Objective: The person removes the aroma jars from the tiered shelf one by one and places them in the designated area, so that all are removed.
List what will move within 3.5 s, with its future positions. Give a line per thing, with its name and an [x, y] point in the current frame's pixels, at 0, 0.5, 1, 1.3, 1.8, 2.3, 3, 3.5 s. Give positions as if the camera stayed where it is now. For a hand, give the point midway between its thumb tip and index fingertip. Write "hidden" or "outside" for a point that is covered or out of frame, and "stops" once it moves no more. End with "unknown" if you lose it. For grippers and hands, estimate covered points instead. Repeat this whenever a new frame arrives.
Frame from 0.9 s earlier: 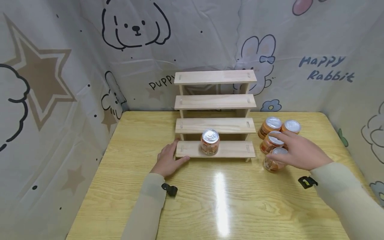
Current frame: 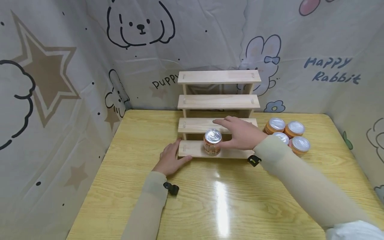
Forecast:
orange aroma jar with silver lid: [212, 142] [211, 142] [215, 143] [230, 141] [269, 138] [312, 144] [306, 163] [301, 167]
right hand: [213, 133] [207, 141] [210, 142] [224, 140] [261, 134] [302, 140] [298, 160] [292, 164]

